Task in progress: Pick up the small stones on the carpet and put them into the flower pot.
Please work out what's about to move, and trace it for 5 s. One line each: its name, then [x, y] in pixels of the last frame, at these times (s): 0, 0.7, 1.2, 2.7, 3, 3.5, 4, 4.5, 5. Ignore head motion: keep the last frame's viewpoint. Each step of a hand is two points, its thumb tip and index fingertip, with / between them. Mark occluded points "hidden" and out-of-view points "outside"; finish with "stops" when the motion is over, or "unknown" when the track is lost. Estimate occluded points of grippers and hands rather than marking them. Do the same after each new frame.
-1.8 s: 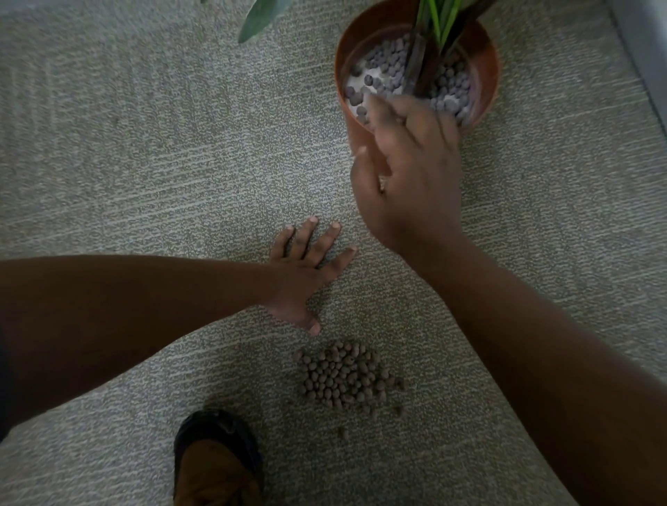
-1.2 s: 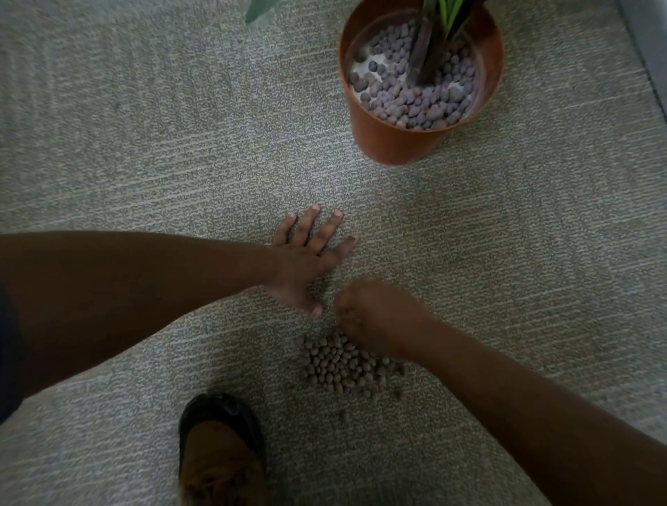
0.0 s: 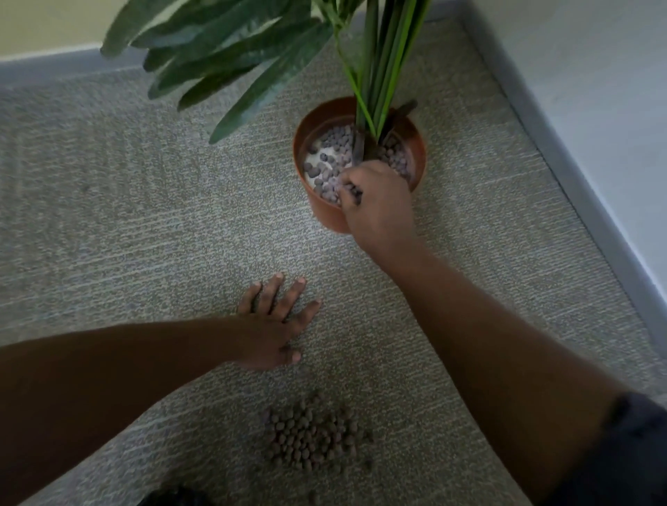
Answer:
handful of small stones: hidden hidden hidden hidden hidden [322, 397] [372, 187] hidden hidden
left hand: [297, 355]/[316, 305] [301, 354]/[329, 293] stops
right hand: [347, 191]/[346, 186] [343, 190]/[342, 177] [317, 338]/[309, 333] [316, 400]/[296, 388] [321, 396]/[305, 389] [318, 390]/[313, 386] [355, 193]/[350, 183] [368, 194]/[362, 188] [311, 369]/[312, 366]

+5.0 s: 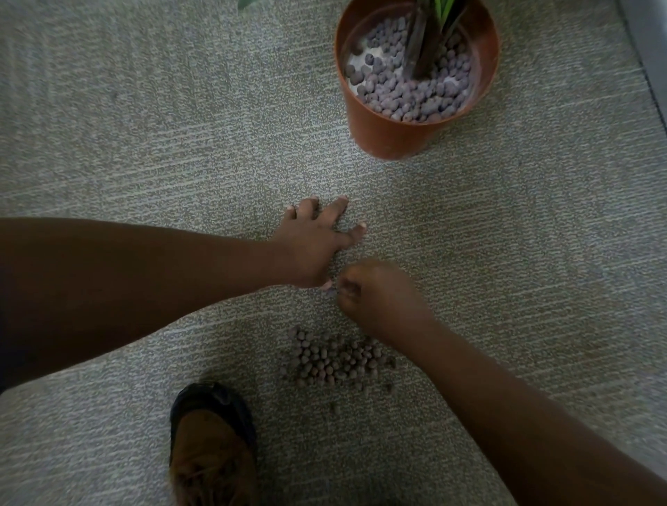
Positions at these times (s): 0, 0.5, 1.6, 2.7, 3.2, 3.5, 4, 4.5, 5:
handful of small stones: hidden hidden hidden [344, 350] [399, 125] [407, 92] hidden hidden hidden
right hand: [339, 294]/[340, 291] [334, 294]/[343, 297] [377, 229]/[375, 230] [348, 343]/[342, 342] [390, 120]/[389, 120] [394, 93]/[394, 69] [395, 119]/[389, 119] [314, 346]/[296, 330] [319, 356]/[300, 341]

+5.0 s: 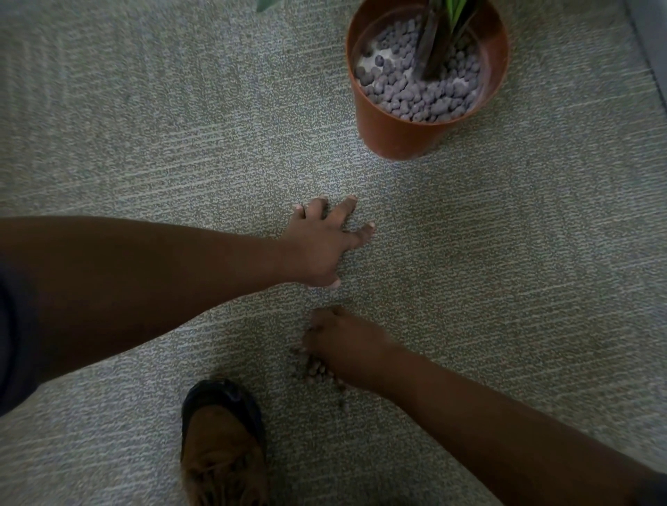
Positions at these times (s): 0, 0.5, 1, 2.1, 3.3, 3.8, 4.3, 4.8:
handful of small stones: [311, 354] [319, 345] [332, 342] [429, 85] hidden hidden hidden hidden
handful of small stones: hidden hidden hidden hidden hidden hidden [318, 357] [386, 205]
right hand: [328, 355]/[309, 340] [333, 337]/[321, 335] [346, 338]/[328, 326] [411, 84]/[412, 64] [327, 364]/[297, 343] [326, 350]/[315, 344] [332, 360]/[325, 353] [376, 198]/[372, 199]

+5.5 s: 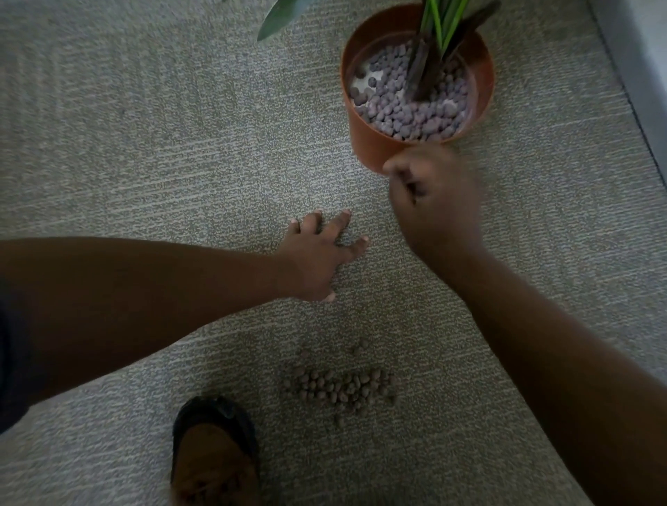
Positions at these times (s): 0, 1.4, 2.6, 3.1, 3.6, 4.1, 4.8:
handful of small stones: hidden hidden hidden [352, 359] [392, 211] [429, 116] hidden
right hand: [400, 173]/[392, 172] [337, 330]/[330, 330] [394, 185]/[383, 178] [358, 353]/[343, 342] [368, 211]/[375, 224] [417, 122]/[422, 108] [294, 411]/[277, 372]

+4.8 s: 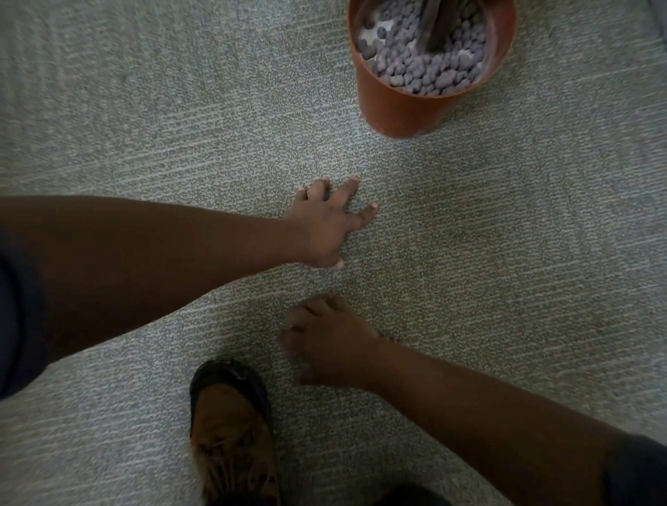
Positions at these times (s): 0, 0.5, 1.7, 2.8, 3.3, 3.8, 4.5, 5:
left hand: [340, 265]/[376, 205] [339, 266]/[375, 206] [340, 267]/[374, 206] [341, 263]/[376, 199] [369, 336]/[394, 292] [366, 350]/[386, 337] [366, 357]/[375, 354] [362, 347]/[368, 344]
right hand: [304, 373]/[288, 337] [329, 322]/[321, 315] [400, 88]/[399, 79] [384, 276]/[393, 195] [396, 277]/[396, 197] [396, 282]/[394, 198] [394, 285]/[398, 196] [395, 294]/[398, 200]

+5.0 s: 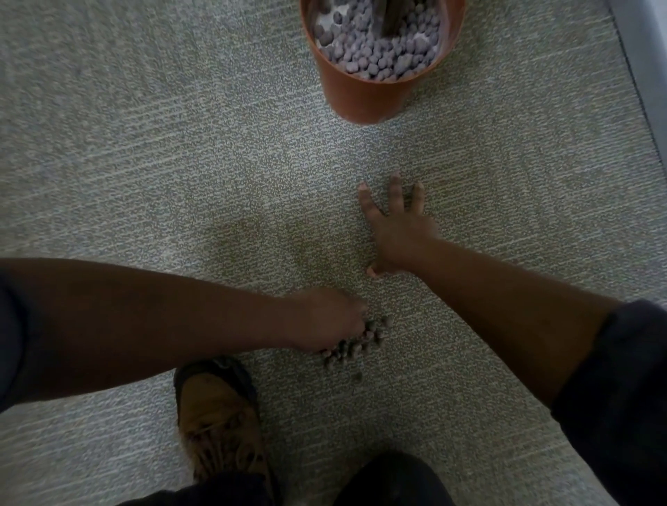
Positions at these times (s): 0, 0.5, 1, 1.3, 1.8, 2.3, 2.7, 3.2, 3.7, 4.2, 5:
handful of small stones: [352, 334] [340, 167] [346, 47] hidden hidden hidden hidden hidden hidden hidden hidden
handful of small stones: hidden [314, 335] [314, 335] [314, 335] [314, 335] [312, 331] [311, 327] [309, 322] [336, 112] [349, 49] hidden
left hand: [340, 329]/[345, 326] [350, 188]/[357, 173] [343, 57]/[353, 44] [351, 57]/[357, 39] [331, 185]/[339, 174] [305, 352]/[328, 337] [310, 340]/[325, 338] [307, 332]/[314, 332] [333, 81]/[366, 86] [377, 39]/[380, 26] [417, 110]/[395, 72]
right hand: [369, 276]/[366, 185] [368, 276]/[364, 186] [371, 282]/[364, 187] [371, 281]/[366, 186] [374, 286]/[368, 184] [371, 290]/[369, 187] [372, 288]/[369, 186] [372, 286]/[368, 185] [375, 285]/[369, 189] [378, 281]/[370, 185] [378, 279]/[367, 188]

